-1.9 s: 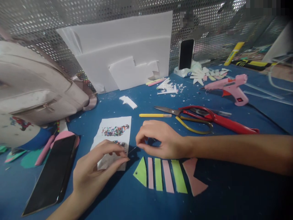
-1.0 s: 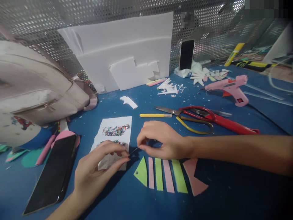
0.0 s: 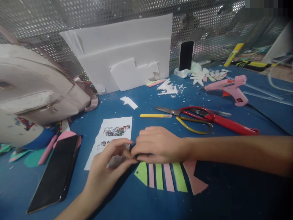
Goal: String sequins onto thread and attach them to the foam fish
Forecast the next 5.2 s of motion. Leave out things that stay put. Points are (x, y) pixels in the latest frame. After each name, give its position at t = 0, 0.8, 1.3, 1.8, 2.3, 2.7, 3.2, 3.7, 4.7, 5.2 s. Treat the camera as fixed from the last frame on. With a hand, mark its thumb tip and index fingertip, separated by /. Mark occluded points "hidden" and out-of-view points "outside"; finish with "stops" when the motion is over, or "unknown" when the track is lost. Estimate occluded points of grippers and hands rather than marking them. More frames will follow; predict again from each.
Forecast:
left hand: (132, 157)/(131, 144) (126, 153)/(127, 144) (127, 153)/(128, 144) (109, 138)/(109, 134) (116, 142)/(121, 143) (120, 144)/(123, 144) (120, 144)/(123, 144) (119, 142)/(121, 144) (120, 147)/(117, 147) (123, 150)/(121, 148)
right hand: (138, 158)/(137, 157) (146, 143)/(143, 145) (142, 148)/(139, 149) (140, 139)/(140, 141) (141, 135)/(141, 138) stops

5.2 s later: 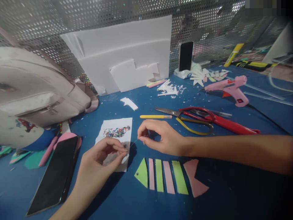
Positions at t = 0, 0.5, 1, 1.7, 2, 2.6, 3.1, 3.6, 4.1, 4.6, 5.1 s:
thin sewing needle: (134, 142) (135, 140) (135, 140) (133, 143) (132, 148) (135, 153) (131, 150) (133, 150) (133, 145) stops
thread strung with sequins: hidden hidden hidden hidden hidden hidden (148, 137) (150, 141) (151, 145) (151, 137) hidden
left hand: (123, 151)/(121, 149) (122, 150)/(120, 147) (123, 151)/(121, 148) (123, 149)/(122, 148) (124, 152)/(125, 151) (131, 154)/(128, 151) (126, 151)/(124, 148) (127, 153)/(126, 152) (123, 151)/(123, 148) (123, 153)/(122, 150) (122, 150)/(121, 147)
right hand: (142, 138)/(141, 141) (142, 137)/(141, 139) (142, 136)/(142, 138) (141, 139)/(141, 141) (140, 144)/(140, 147) (138, 152)/(139, 153) (144, 141)/(142, 140) (139, 147)/(139, 148) (140, 140)/(141, 141) stops

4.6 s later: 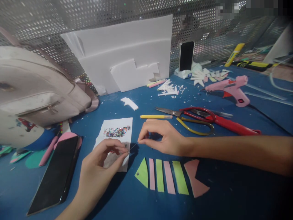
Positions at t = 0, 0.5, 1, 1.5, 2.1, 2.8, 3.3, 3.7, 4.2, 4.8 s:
left hand: (124, 153)/(122, 150) (123, 150)/(122, 147) (123, 151)/(123, 146) (123, 151)/(122, 146) stops

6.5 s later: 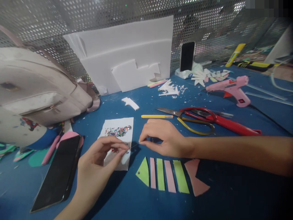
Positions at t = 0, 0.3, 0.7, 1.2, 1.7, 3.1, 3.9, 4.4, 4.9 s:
green and pink foam fish: (170, 176) (170, 176) (170, 176) (170, 176) (170, 176) (175, 189) (176, 195) stops
thin sewing needle: (135, 145) (135, 148) (136, 153) (136, 153) (136, 155) (134, 155) (134, 155) (135, 156) (135, 152)
thread strung with sequins: hidden (153, 142) hidden hidden hidden (148, 134) (148, 134) hidden hidden
left hand: (124, 149)/(121, 143) (125, 151)/(123, 147) (129, 153)/(127, 147) (131, 153)/(130, 150) (130, 155)/(130, 155) (126, 155)/(130, 156) (127, 154)/(130, 155) (129, 157)/(132, 158) (129, 153)/(131, 152)
right hand: (143, 141)/(144, 146) (142, 144)/(143, 147) (139, 155)/(138, 152) (141, 153)/(138, 154) (143, 132)/(137, 135) (166, 164)/(169, 171) (170, 171)/(172, 174) (151, 148)/(152, 147) (147, 142)/(138, 143)

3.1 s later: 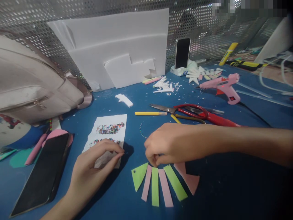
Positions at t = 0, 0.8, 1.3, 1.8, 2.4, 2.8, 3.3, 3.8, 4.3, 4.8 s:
green and pink foam fish: (165, 185) (166, 191) stops
thread strung with sequins: (141, 131) (141, 131) hidden hidden (141, 132) (141, 132) (142, 128) (151, 128) (154, 134) (156, 135)
left hand: (117, 153)/(121, 154) (117, 152)/(121, 153) (120, 154)/(122, 156) (120, 151)/(123, 150) (120, 151)/(122, 150) (119, 149)/(122, 149) stops
right hand: (157, 161)/(161, 168) (161, 167)/(163, 171) (142, 145)/(143, 144) (138, 139)/(130, 140) (154, 116)/(152, 118) (154, 116)/(155, 118) (143, 112)/(146, 112) (143, 105)/(150, 110) (136, 116)/(144, 121) (136, 123)/(129, 122)

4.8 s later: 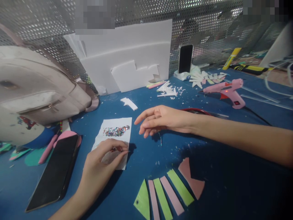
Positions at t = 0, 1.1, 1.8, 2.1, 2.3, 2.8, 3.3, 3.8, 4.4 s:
thread strung with sequins: (161, 138) (162, 144) (164, 147) stops
left hand: (125, 150)/(126, 150) (108, 138)/(111, 133) (119, 145)/(122, 144) (118, 144)/(121, 143) (116, 142)/(119, 142) (117, 143)/(120, 143) (120, 145)/(121, 145) stops
right hand: (143, 126)/(136, 125) (142, 131)/(138, 133) (142, 136)/(141, 140) (143, 137)/(140, 140) (143, 137)/(140, 140) (142, 137)/(140, 140) (143, 137)/(140, 140) (143, 137)/(140, 141) (140, 129)/(141, 130)

